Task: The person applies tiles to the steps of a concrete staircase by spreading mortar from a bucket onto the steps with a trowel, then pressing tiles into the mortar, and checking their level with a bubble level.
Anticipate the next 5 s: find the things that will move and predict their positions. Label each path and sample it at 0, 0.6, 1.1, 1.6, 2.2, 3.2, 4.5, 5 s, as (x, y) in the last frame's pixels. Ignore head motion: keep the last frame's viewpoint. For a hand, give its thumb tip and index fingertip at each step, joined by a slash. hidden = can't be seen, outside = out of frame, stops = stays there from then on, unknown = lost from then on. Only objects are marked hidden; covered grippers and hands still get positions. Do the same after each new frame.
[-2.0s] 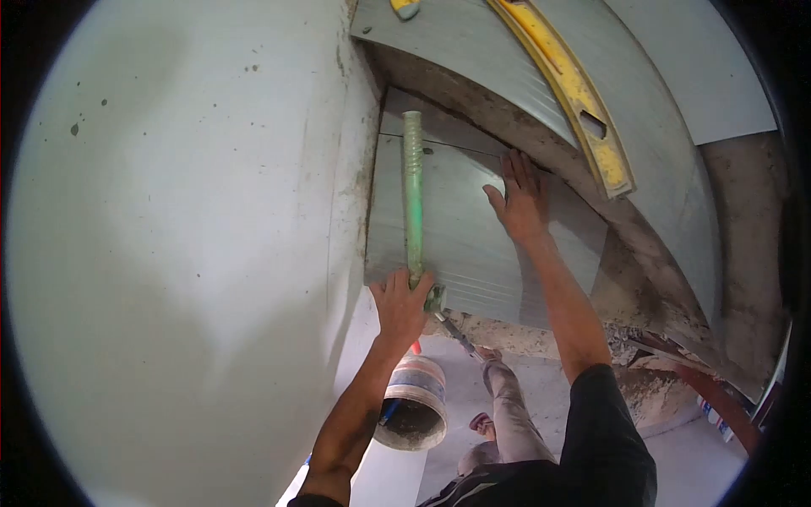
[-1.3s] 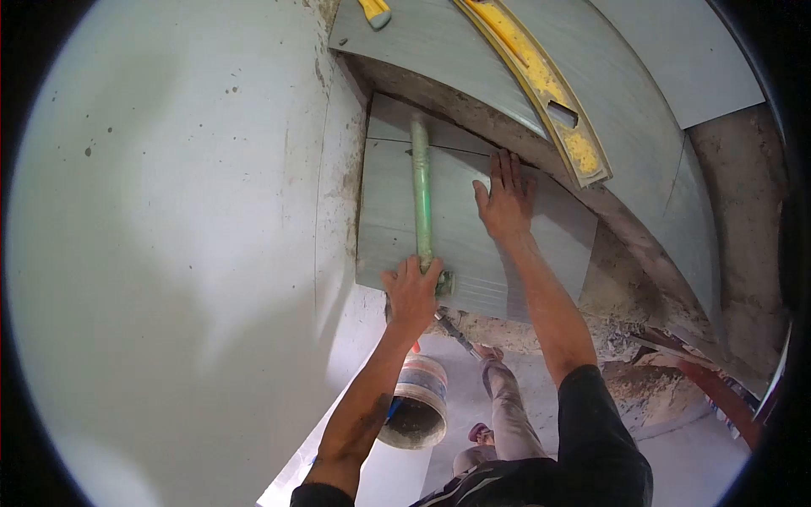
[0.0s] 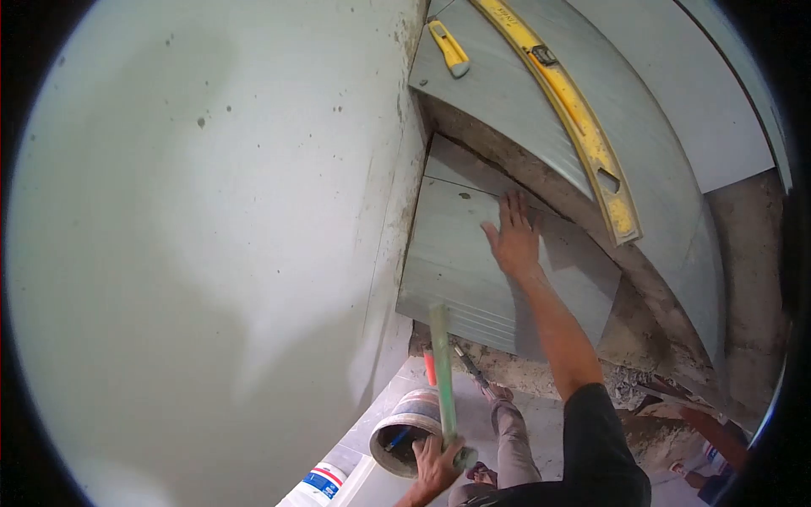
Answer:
green-handled mallet: (446, 393) (459, 450) (472, 460) (469, 460) (463, 459) (487, 250) (564, 377) (563, 475)
left hand: (466, 454)/(465, 437) (472, 474)/(469, 464) (474, 463)/(470, 454) (472, 463)/(467, 454) (469, 462)/(464, 453) (479, 329)/(495, 308) (493, 363)/(473, 320) (496, 258)/(511, 234)
right hand: (490, 223)/(510, 198) (497, 232)/(514, 204) (541, 238)/(557, 216) (543, 230)/(562, 206) (453, 194)/(470, 169) (533, 245)/(551, 221) (561, 384)/(562, 369) (564, 480)/(568, 470)

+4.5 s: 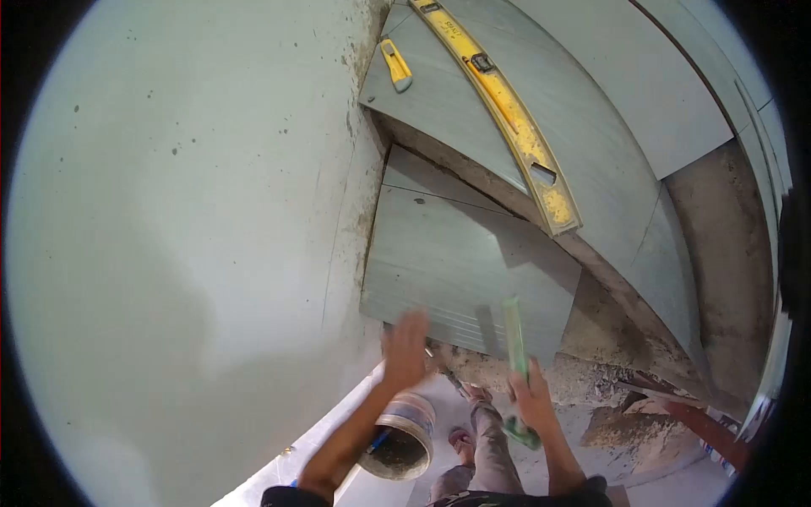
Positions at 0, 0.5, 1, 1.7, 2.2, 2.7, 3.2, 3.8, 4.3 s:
green-handled mallet: (518, 370) (536, 473) (540, 477) (535, 485) (532, 484) (534, 479) (534, 486) (521, 495) hidden
yellow bubble level: (484, 70) (484, 70) (484, 70) (484, 70) (484, 70) (484, 70) (487, 85) (394, 393) (407, 304)
orange-yellow pencil: (490, 99) (490, 99) (490, 99) (470, 63) (469, 72) (443, 73) (419, 75) stops
left hand: (448, 357)/(426, 316) (447, 257)/(462, 235) (480, 271)/(472, 241) (499, 95)/(475, 78) (498, 111)/(488, 99) (493, 100)/(487, 97) (512, 103)/(475, 99) (402, 352)/(340, 297) (405, 281)/(398, 248)
right hand: (515, 377)/(517, 363) (537, 477)/(542, 468) (538, 484)/(544, 473) (528, 498)/(535, 489) (527, 493)/(535, 485) (527, 490)/(534, 481) (530, 491)/(538, 483) (516, 502)/(525, 495) outside

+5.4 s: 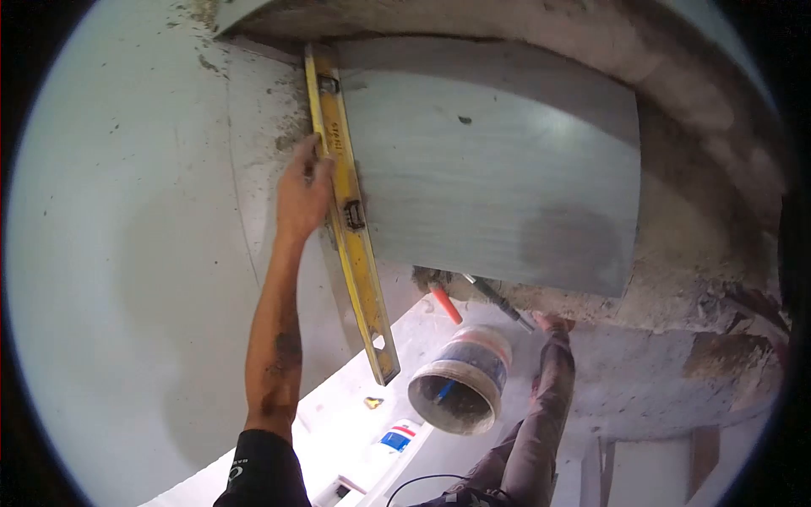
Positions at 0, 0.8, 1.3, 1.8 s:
green-handled mallet: hidden (603, 470) outside hidden
yellow bubble level: (348, 213) (24, 233) hidden hidden
left hand: (327, 155)/(315, 134) (134, 301)/(132, 231) unknown
right hand: outside/(560, 504) (590, 482)/(612, 466) outside unknown

